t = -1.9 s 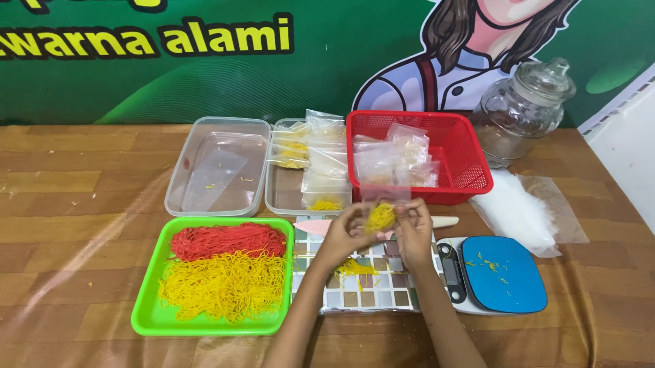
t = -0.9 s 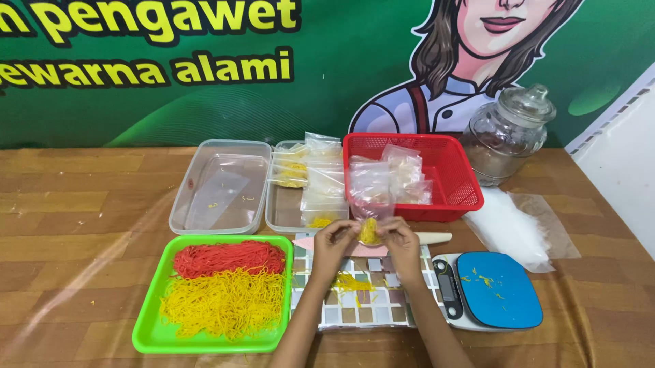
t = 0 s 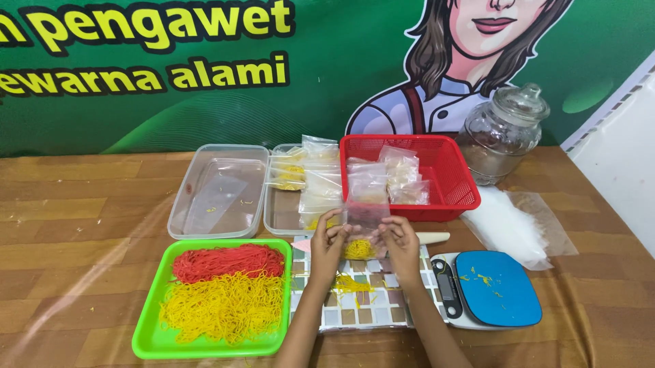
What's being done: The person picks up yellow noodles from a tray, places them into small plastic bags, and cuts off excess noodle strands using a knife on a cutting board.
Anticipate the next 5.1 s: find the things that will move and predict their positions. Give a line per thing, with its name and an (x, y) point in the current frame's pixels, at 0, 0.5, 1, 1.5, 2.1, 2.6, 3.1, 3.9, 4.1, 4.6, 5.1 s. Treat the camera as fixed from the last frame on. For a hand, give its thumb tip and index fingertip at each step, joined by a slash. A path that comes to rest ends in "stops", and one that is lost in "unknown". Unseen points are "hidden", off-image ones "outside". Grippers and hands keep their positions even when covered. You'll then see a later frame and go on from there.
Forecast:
small clear plastic bag of yellow noodles: (361, 239) (356, 238) (360, 233) (360, 233) (364, 241) (357, 239) (353, 244) (355, 252) (355, 253) (360, 239) (360, 256)
left hand: (348, 226)/(343, 209) (342, 224)/(350, 211) (360, 237)/(348, 205) (330, 234)/(342, 206) (348, 231)/(352, 224) (338, 228)/(354, 219) (327, 225)/(337, 250) (351, 230)/(356, 225) (353, 230)/(359, 227) (365, 240)/(357, 221) (366, 244)/(354, 211)
right hand: (383, 228)/(385, 219) (370, 238)/(368, 225) (357, 248)/(367, 210) (363, 250)/(385, 206) (373, 256)/(379, 214) (361, 252)/(372, 221) (363, 242)/(369, 239) (362, 249)/(359, 234) (358, 253)/(357, 233) (364, 247)/(371, 218) (370, 239)/(358, 229)

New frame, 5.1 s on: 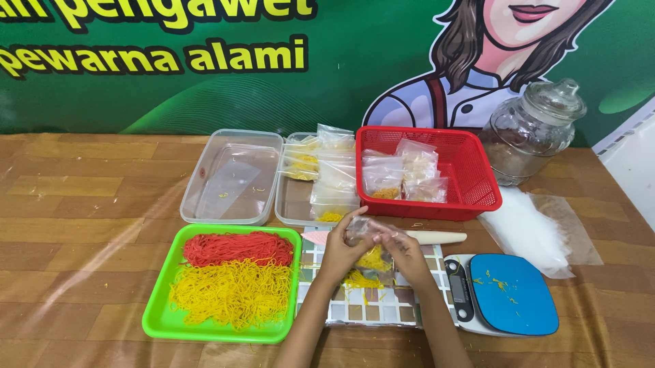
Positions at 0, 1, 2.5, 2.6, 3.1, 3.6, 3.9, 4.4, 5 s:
small clear plastic bag of yellow noodles: (372, 250) (370, 224) (379, 239) (380, 240) (372, 232) (367, 224) (372, 221) (379, 223) (307, 185)
left hand: (379, 239)/(368, 204) (377, 237)/(362, 206) (391, 254)/(386, 228) (391, 257)/(388, 232) (384, 246)/(378, 223) (375, 230)/(369, 214) (371, 236)/(366, 226) (383, 232)/(375, 208) (313, 196)/(300, 186)
right hand: (383, 234)/(372, 223) (419, 226)/(385, 208) (416, 240)/(389, 226) (418, 234)/(376, 212) (426, 229)/(384, 216) (400, 233)/(385, 217) (389, 234)/(396, 221) (381, 241)/(399, 209) (396, 226)/(395, 211)

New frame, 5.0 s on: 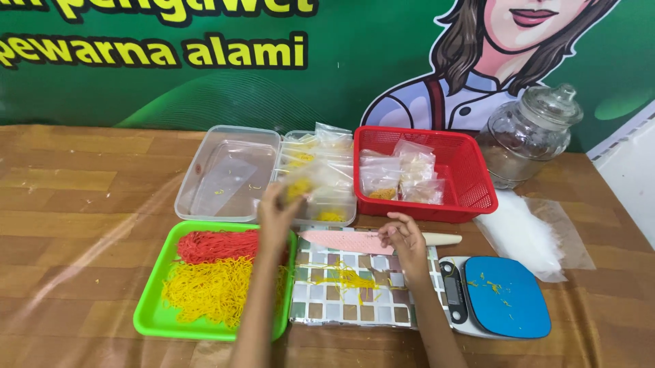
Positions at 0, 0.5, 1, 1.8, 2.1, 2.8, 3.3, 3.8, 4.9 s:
small clear plastic bag of yellow noodles: (302, 185) (294, 186) (297, 188) (293, 186) (296, 172) (304, 169) (304, 172) (306, 169) (296, 173)
left hand: (309, 196)/(296, 187) (290, 191)/(287, 180) (289, 199)/(285, 187) (300, 209)/(295, 206) (309, 190)/(302, 187) (286, 175)/(296, 157) (293, 167)/(296, 148) (306, 185)/(299, 164) (322, 286)/(327, 257)
right hand: (391, 228)/(389, 213) (383, 229)/(379, 218) (379, 232)/(376, 222) (374, 235)/(372, 224) (373, 236)/(372, 224) (371, 235)/(369, 224) (370, 235)/(369, 224) (368, 235)/(367, 225) (367, 240)/(363, 246)

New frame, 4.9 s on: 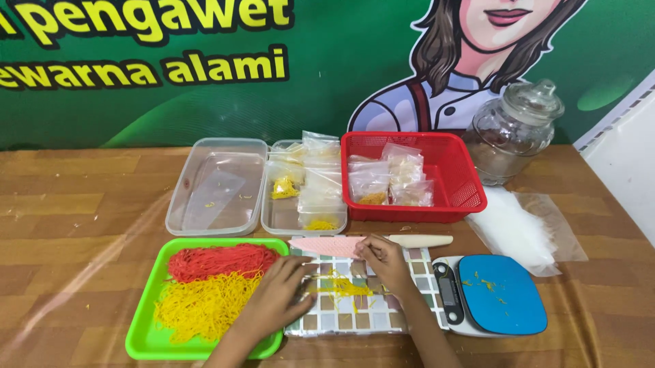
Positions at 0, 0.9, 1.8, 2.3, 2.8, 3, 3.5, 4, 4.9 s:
small clump of yellow noodle offcuts: (348, 288) (361, 289) (349, 287) (349, 287) (349, 287) (349, 287) (349, 287) hidden hidden
bunch of long yellow noodle strands: hidden hidden (244, 299) (241, 299) (236, 300) (241, 298) (273, 294) (314, 290) (345, 287)
left hand: (316, 297)/(319, 267) (353, 289)/(351, 283) (194, 330)/(215, 321) (201, 322)/(221, 311) (218, 310)/(238, 304) (214, 309)/(226, 299) (237, 301)/(249, 289) (265, 294)/(276, 273) (260, 287)/(288, 268)
right hand: (359, 247)/(355, 253) (370, 281)/(370, 280) (253, 311)/(247, 283) (253, 306)/(247, 297) (233, 302)/(225, 293) (248, 299)/(239, 290) (297, 291)/(285, 289) (346, 287)/(338, 286) (396, 291)/(378, 284)

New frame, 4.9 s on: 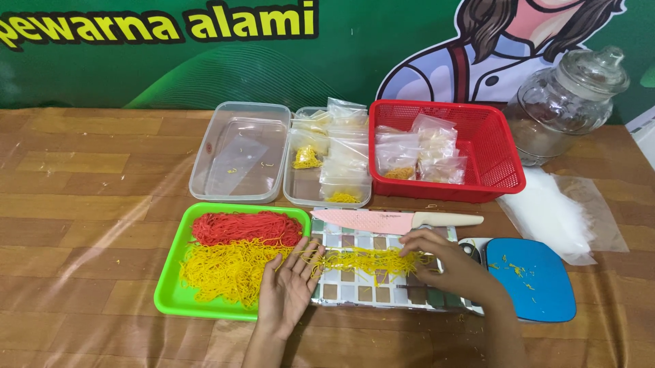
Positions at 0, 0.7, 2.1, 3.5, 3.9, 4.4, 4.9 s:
bunch of long yellow noodle strands: (366, 261) (380, 260) stops
small tangle of yellow noodles: hidden hidden hidden (245, 260) (247, 260) (239, 256) (231, 259)
left hand: (281, 254)/(308, 238) (293, 258)/(301, 229) (198, 285)/(187, 275) (197, 288)/(193, 274) (248, 269)/(245, 258) (224, 263)/(215, 260) (183, 273)/(178, 256)
right hand: (419, 268)/(401, 260) (316, 229)/(296, 223) (247, 284)/(248, 246) (256, 263)/(260, 257) (262, 264)/(255, 256) (268, 259)/(258, 252) (251, 288)/(247, 254)

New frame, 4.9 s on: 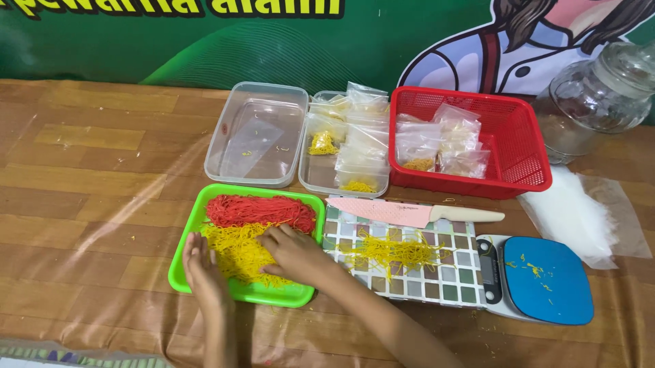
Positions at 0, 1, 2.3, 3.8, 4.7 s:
left hand: (196, 253)/(190, 236) (183, 267)/(181, 252) (186, 265)/(187, 252) (188, 265)/(189, 254) (263, 248)/(284, 239)
right hand: (262, 272)/(259, 238) (306, 243)/(264, 235) (285, 252)/(279, 244) (302, 280)/(275, 254) (290, 259)/(274, 253)

